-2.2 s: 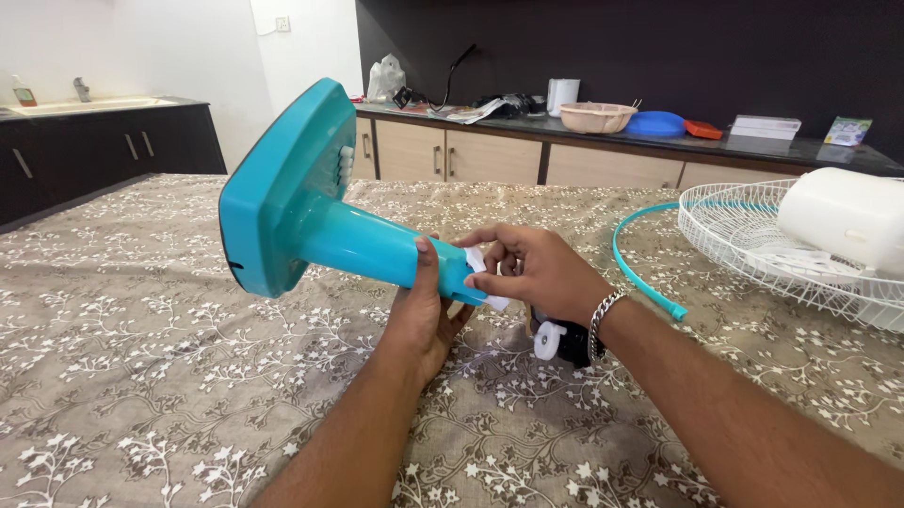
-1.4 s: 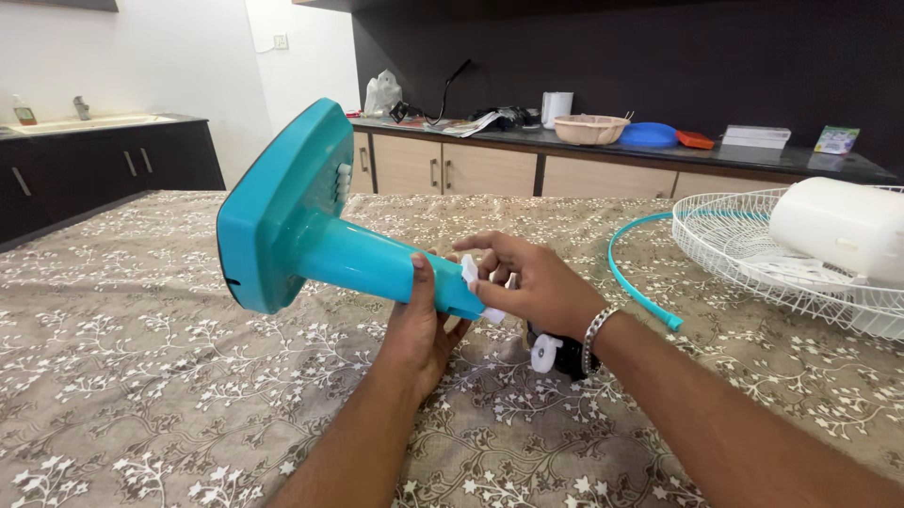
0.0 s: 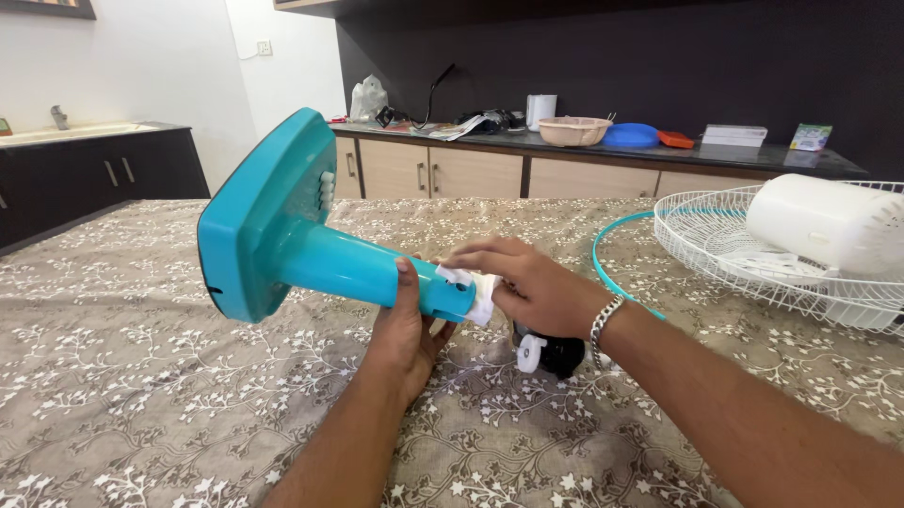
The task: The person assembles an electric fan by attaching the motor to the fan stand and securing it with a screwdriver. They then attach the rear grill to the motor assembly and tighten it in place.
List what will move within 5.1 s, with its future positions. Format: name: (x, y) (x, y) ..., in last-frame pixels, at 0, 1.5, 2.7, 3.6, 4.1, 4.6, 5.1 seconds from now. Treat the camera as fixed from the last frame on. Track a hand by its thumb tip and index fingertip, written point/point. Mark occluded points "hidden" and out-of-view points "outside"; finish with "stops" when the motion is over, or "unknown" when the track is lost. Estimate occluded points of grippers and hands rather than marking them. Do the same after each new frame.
green screwdriver: hidden (615, 209) (496, 254) stops
left hand: (399, 260)/(429, 263) (429, 273)/(431, 279) (432, 278)/(430, 280) stops
right hand: (497, 290)/(439, 264) (612, 212)/(603, 219) (502, 260)/(499, 242) (489, 254)/(482, 222) (503, 247)/(497, 202) (506, 249)/(513, 187) (499, 256)/(503, 194)

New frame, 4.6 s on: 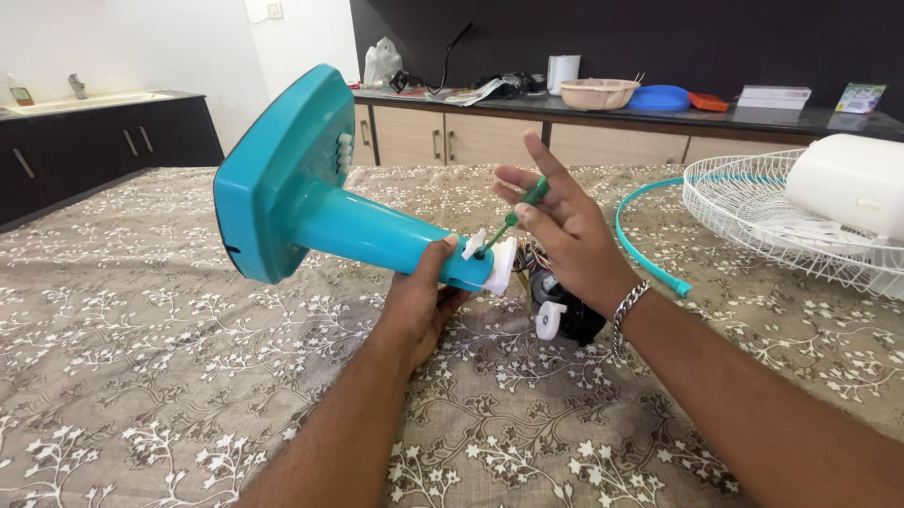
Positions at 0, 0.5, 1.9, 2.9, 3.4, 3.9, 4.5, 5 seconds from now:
right hand: (522, 210)/(531, 143) (515, 217)/(520, 151) (513, 221)/(519, 151) (506, 216)/(519, 180) (506, 232)/(510, 172) (504, 231)/(518, 166) (507, 216)/(518, 194) (494, 229)/(519, 179)

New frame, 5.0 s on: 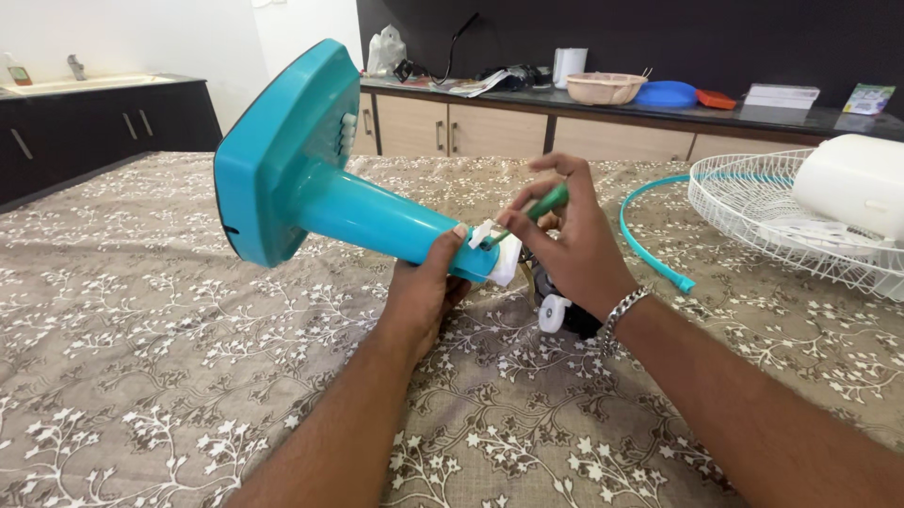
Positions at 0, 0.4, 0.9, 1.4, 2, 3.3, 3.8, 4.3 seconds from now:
green screwdriver: (530, 214) (520, 203) (518, 205) (517, 200) stops
right hand: (502, 221)/(529, 171) (510, 217)/(530, 153) (520, 211)/(526, 153) (518, 211)/(525, 149) (512, 210)/(526, 149) (504, 215)/(514, 154) (505, 209)/(510, 189) (511, 211)/(519, 142)

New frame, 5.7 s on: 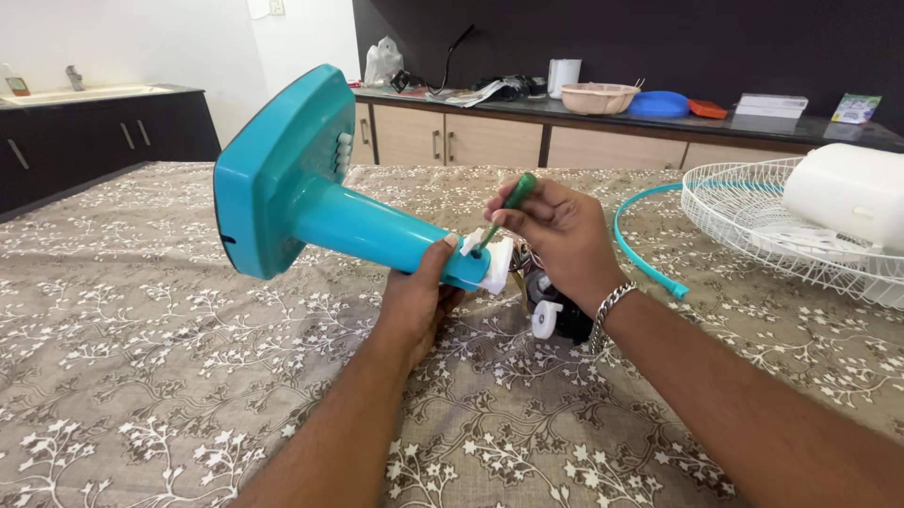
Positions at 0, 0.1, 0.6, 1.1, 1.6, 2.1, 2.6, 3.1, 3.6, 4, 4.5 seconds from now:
teal fan stand: (319, 206) (318, 207) (315, 205) (317, 205) (314, 197) (314, 199) (325, 231) (319, 231) (310, 240) (307, 236) (316, 218)
black and silver fan motor: (557, 306) (557, 306) (557, 306) (557, 306) (557, 306) (557, 306) (557, 306) (557, 306) (557, 306) (557, 306) (562, 280)
green screwdriver: (506, 212) (508, 211) (512, 213) (507, 212) (539, 216) (632, 195) (678, 289) (673, 324) stops
left hand: (449, 240)/(451, 247) (447, 239)/(449, 246) (451, 241)/(451, 249) (449, 240)/(451, 248) (456, 243)/(456, 249) (455, 238)/(457, 243) (435, 234)/(434, 249) (401, 223)/(386, 235) (324, 227)/(306, 261) (332, 233)/(310, 243) (334, 232)/(334, 230)
right hand: (501, 216)/(498, 200) (502, 215)/(502, 197) (509, 220)/(516, 160) (504, 222)/(499, 199) (504, 212)/(528, 211) (602, 174)/(593, 211) (645, 294)/(668, 272) (704, 250)/(709, 262) (734, 249)/(741, 261) (646, 255)/(648, 271) (548, 217)/(548, 246)

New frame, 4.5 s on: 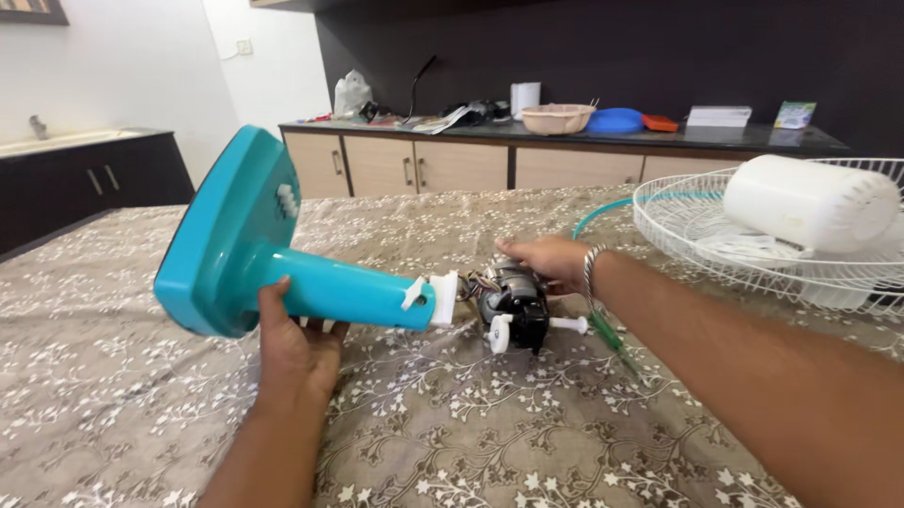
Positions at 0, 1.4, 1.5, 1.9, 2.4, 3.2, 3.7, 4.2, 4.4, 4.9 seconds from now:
teal fan stand: (263, 265) (246, 273) (238, 284) (194, 290) (202, 284) (201, 301) (202, 298) (202, 298) (202, 298) (197, 311)
black and silver fan motor: (514, 305) (488, 290) (480, 294) (473, 298) (470, 303) (467, 299) (468, 300) (477, 297) (478, 298) (492, 287)
left hand: (281, 277)/(287, 274) (239, 287)/(284, 267) (231, 292)/(280, 279) (234, 287)/(280, 279) (273, 273)/(294, 283) (324, 271)/(317, 272) (376, 279)/(330, 258) (484, 363)/(452, 248) (487, 350)/(459, 244) (494, 335)/(474, 249)
right hand: (501, 242)/(506, 270) (488, 249)/(483, 241) (479, 259)/(474, 249) (483, 288)/(477, 261) (481, 305)/(472, 266) (480, 311)/(471, 270) (478, 314)/(471, 281) (478, 316)/(479, 301) (478, 316)/(481, 301) (491, 298)/(495, 278)

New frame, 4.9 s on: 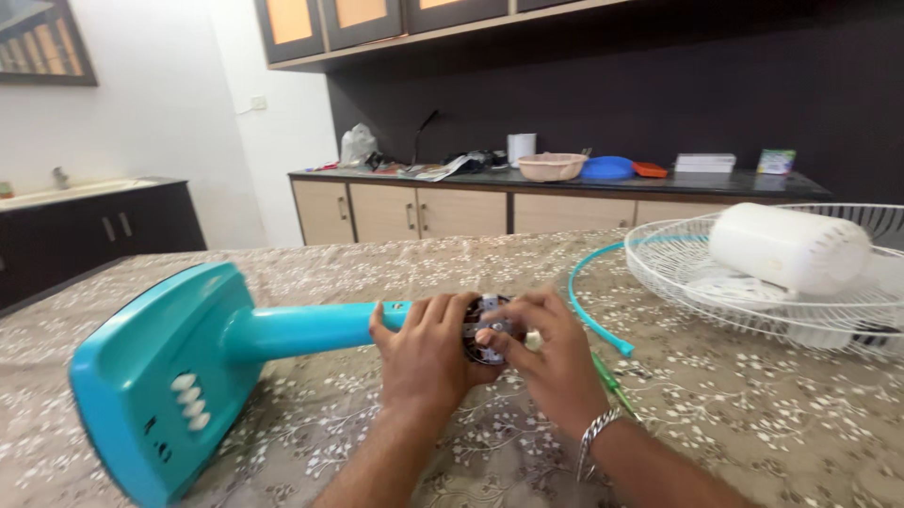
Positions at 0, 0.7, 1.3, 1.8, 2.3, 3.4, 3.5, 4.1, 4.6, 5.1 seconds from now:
black and silver fan motor: (489, 330) (499, 324) (498, 327) (497, 325) (466, 336) hidden hidden hidden hidden hidden
round white slotted motor cover: (732, 291) (745, 281) (733, 268) (613, 238) (526, 309) (483, 326) (481, 324) (481, 329) (489, 323) (495, 324)
white cylindrical motor housing: (787, 248) (787, 248) (740, 236) (696, 244) stops
left hand: (493, 375)/(473, 292) (518, 374)/(464, 293) (511, 376)/(466, 299) (510, 372)/(464, 295) (510, 370)/(452, 289) (499, 361)/(426, 275) (493, 369)/(419, 275) (497, 404)/(451, 288) (489, 395)/(478, 312) (507, 334)/(490, 300)
right hand: (489, 339)/(493, 320) (777, 288)/(733, 281) (754, 272)/(760, 266) (606, 276)/(593, 262) (535, 347)/(543, 310) (492, 317)/(488, 292) (492, 314)/(488, 289) (500, 323)/(494, 300) (501, 310)/(494, 294) (495, 312)/(488, 293)

